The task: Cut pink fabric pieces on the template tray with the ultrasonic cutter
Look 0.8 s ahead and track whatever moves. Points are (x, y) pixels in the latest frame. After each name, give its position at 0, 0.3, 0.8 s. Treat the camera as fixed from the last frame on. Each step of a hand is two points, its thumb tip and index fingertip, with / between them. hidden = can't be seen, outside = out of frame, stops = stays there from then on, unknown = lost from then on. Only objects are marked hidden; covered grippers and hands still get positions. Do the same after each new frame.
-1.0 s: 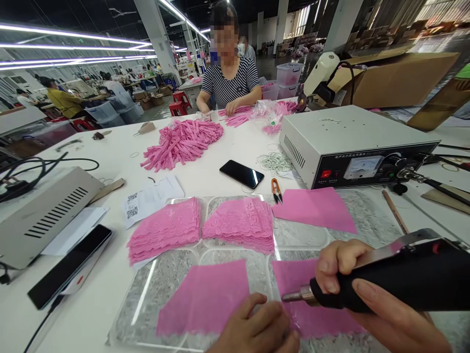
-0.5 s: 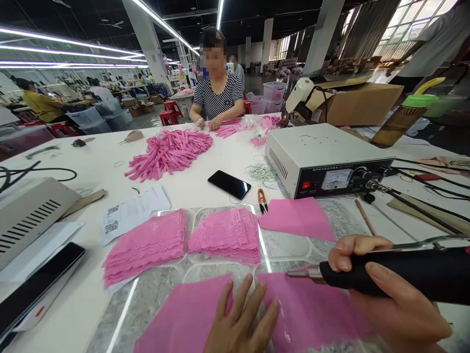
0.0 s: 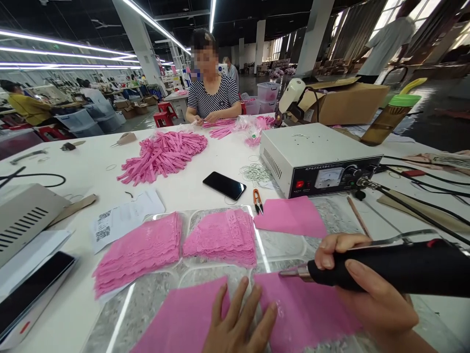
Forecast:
black handheld ultrasonic cutter: (393, 267) (394, 266) (422, 269)
left hand: (277, 349)/(272, 307) (264, 330)/(270, 309) (268, 339)/(269, 309)
right hand: (348, 256)/(342, 254) (347, 256)/(342, 255) (380, 255)/(375, 254)

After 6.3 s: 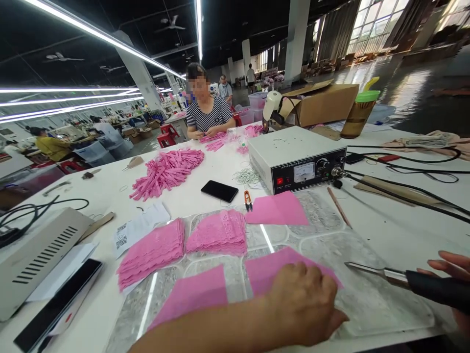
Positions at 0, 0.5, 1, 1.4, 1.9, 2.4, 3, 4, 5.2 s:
lined pink lace panel: (283, 268) (280, 311) (218, 291) (197, 298) (191, 313) (181, 304) (152, 245) (156, 248) hidden
lined pink lace panel: (195, 294) (195, 294) (195, 294) (195, 294) (194, 319) (188, 305) (158, 246) (163, 249) hidden
left hand: (350, 323)/(322, 294) (299, 263)/(295, 263) (183, 284)/(184, 291) (161, 300)/(162, 308) (148, 352)/(156, 328) (145, 322)/(145, 334) (136, 253)/(138, 246) (143, 266)/(150, 255) (197, 235)/(204, 238)

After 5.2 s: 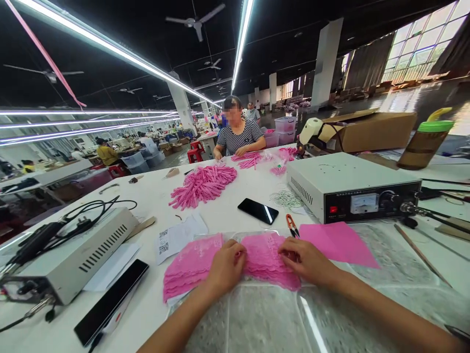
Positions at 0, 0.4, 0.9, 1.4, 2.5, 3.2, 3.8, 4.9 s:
sheer pink lace piece: (262, 250) (261, 250) (242, 329) stops
sheer pink lace piece: hidden hidden hidden (247, 258) (252, 253) (249, 253) (258, 241) (369, 330)
left hand: (241, 254)/(247, 257) (235, 256)/(239, 258) (204, 329)/(213, 330) (228, 276)/(232, 279) (244, 267)/(239, 265) (239, 249)/(239, 261) (256, 255)/(250, 247) outside/(342, 352)
right hand: (283, 255)/(277, 258) (279, 260)/(282, 264) outside (257, 265)/(256, 258) (255, 260)/(261, 262) (250, 260)/(252, 256) (253, 231)/(255, 229) (439, 352)/(415, 329)

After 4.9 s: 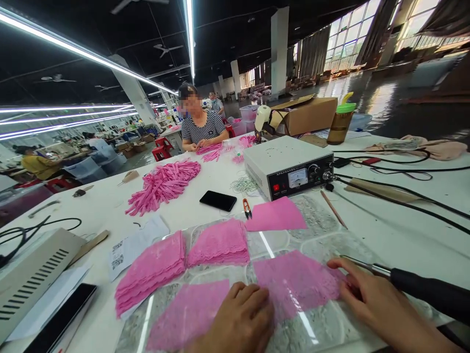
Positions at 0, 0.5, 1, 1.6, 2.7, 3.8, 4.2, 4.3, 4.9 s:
sheer pink lace piece: (191, 314) (172, 326) (211, 290) stops
left hand: (269, 319)/(274, 308) (231, 338)/(238, 314) (213, 291)/(225, 277) (250, 229)/(250, 234) (269, 222)/(271, 218) (256, 222)/(254, 220) (255, 221)/(253, 219) (255, 220)/(254, 217) (259, 210)/(260, 213)

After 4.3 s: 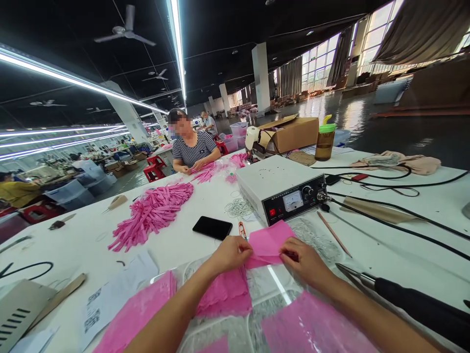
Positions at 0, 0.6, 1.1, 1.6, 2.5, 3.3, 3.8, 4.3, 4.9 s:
plain pink mesh piece: (269, 241) (269, 245) (274, 288) (314, 340) stops
plain pink mesh piece: hidden hidden hidden hidden (273, 243) (264, 247) (251, 306) (230, 327) outside
left hand: (256, 252)/(254, 248) (259, 241)/(261, 244) (269, 277)/(272, 269) (278, 316)/(292, 296) (256, 265)/(254, 258) (262, 266)/(262, 236) (246, 295)/(246, 268) (208, 313)/(204, 312) outside
right hand: (275, 252)/(279, 255) (276, 251)/(273, 233) (273, 252)/(270, 252) (352, 325)/(364, 347) (275, 266)/(279, 264) (257, 250)/(264, 258) (231, 277)/(250, 292) (212, 351)/(229, 346) outside

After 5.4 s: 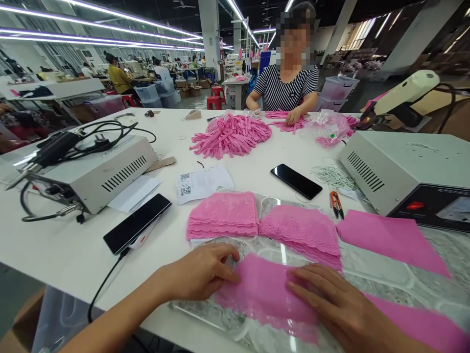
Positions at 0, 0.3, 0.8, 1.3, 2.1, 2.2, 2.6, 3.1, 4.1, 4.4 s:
plain pink mesh piece: (419, 329) (419, 329) (419, 329) (419, 329) (419, 329) (419, 329) outside outside outside outside
plain pink mesh piece: (268, 289) (268, 286) (272, 290) (280, 287) (261, 264) (261, 264) (261, 264) (261, 264) hidden hidden
left hand: (218, 276)/(242, 292) (229, 284)/(244, 290) (224, 293)/(250, 294) (267, 318)/(289, 293) outside/(341, 319) outside/(382, 332) outside outside outside outside
right hand: (318, 295)/(289, 288) (326, 303)/(300, 301) (341, 333)/(307, 319) (344, 332)/(318, 318) outside outside outside outside unknown

